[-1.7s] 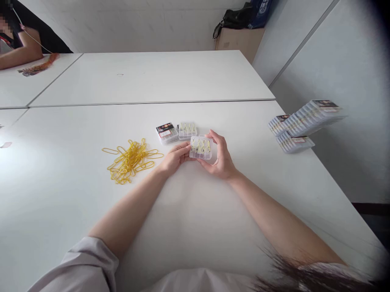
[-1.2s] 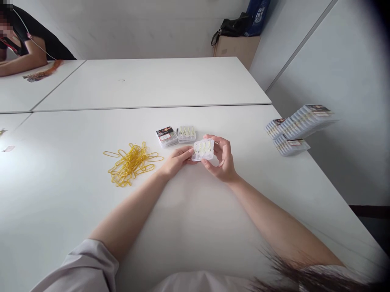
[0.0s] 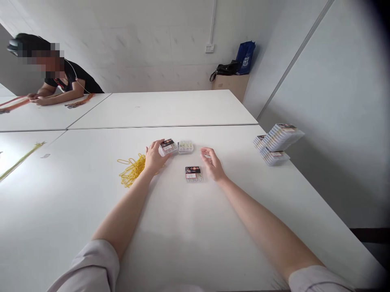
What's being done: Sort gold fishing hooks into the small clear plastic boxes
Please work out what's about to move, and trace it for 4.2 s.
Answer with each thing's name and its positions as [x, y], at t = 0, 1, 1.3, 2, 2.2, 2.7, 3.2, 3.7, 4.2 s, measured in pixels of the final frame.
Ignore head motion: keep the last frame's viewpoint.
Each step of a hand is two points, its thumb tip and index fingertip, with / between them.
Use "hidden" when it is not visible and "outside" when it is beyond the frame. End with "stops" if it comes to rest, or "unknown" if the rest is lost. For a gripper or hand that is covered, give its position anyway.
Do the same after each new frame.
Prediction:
clear plastic hook box with black label: [169, 147] [193, 159] [192, 159] [192, 160] [192, 160] [192, 158] [191, 157] stops
left hand: [170, 153]/[165, 140] [190, 166]/[186, 150] [188, 162]/[187, 152] [189, 159]/[189, 152] [189, 159]/[189, 152] [188, 156]/[188, 152] [189, 158]/[188, 152] [188, 153]/[187, 151] [189, 152]/[189, 150]
right hand: [201, 155]/[201, 150] [200, 158]/[200, 161] [199, 158]/[199, 160] [200, 158]/[199, 160] [199, 158]/[200, 160] [197, 159]/[195, 157] [196, 153]/[199, 160] [197, 150]/[197, 158] [196, 151]/[195, 147]

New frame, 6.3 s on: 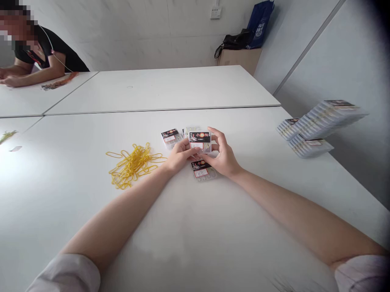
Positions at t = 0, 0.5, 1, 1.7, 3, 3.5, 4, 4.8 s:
clear plastic hook box with black label: [200, 142] [200, 141] [201, 143] [196, 149] [201, 150] [202, 149] [204, 148] [197, 148]
left hand: [202, 148]/[198, 146] [200, 149]/[199, 145] [200, 147]/[197, 141] [198, 143]/[198, 142] [192, 143]/[200, 149] [193, 143]/[201, 148] [204, 152]/[205, 135] [206, 148]/[199, 145]
right hand: [198, 154]/[207, 128] [198, 154]/[207, 127] [197, 156]/[209, 132] [195, 164]/[203, 138] [196, 162]/[208, 131] [197, 160]/[210, 130] [199, 154]/[207, 130] [209, 151]/[200, 150]

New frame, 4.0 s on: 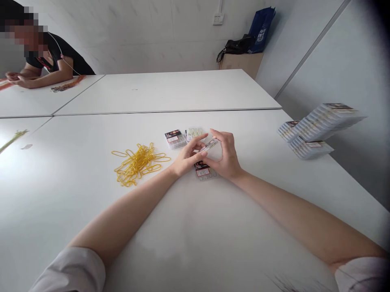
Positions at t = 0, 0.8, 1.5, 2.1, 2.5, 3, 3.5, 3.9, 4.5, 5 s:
clear plastic hook box with black label: [207, 148] [200, 147] [200, 149] [203, 142] [198, 141] [199, 141] [198, 141] [198, 142] [198, 145] [199, 148]
left hand: [206, 151]/[208, 135] [208, 148]/[201, 145] [206, 149]/[202, 147] [179, 128]/[195, 138] [174, 131]/[183, 132] [196, 136]/[203, 141] [208, 155]/[208, 152] [207, 153]/[206, 150] [206, 151]/[206, 152] [209, 155]/[207, 153]
right hand: [202, 153]/[209, 130] [211, 150]/[202, 149] [208, 151]/[204, 151] [212, 145]/[208, 127] [211, 146]/[208, 138] [209, 144]/[211, 154] [212, 143]/[210, 156] [206, 148]/[210, 157] [205, 151]/[208, 161] [204, 153]/[208, 161]

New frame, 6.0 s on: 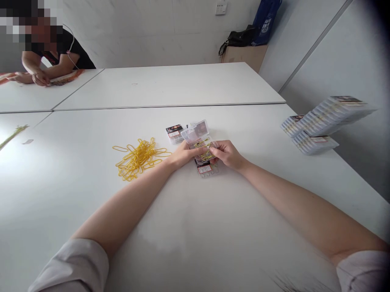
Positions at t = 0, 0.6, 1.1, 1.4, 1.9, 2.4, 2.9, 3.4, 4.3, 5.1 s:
clear plastic hook box with black label: [201, 145] [202, 149] [202, 150] [203, 151] [202, 151] [200, 143] [198, 135] stops
left hand: [209, 148]/[208, 146] [208, 147]/[207, 145] [209, 151]/[206, 149] [209, 153]/[206, 150] [207, 151]/[203, 152] [204, 140]/[203, 140] [195, 130]/[202, 135] [196, 147]/[204, 142] [195, 141]/[204, 139] [197, 143]/[205, 142]
right hand: [206, 150]/[212, 157] [207, 147]/[208, 155] [203, 151]/[210, 157] [204, 152]/[211, 158] [203, 150]/[211, 156] [209, 140]/[209, 152] [215, 134]/[215, 143] [219, 131]/[218, 140] [223, 130]/[219, 143] [221, 130]/[219, 144]

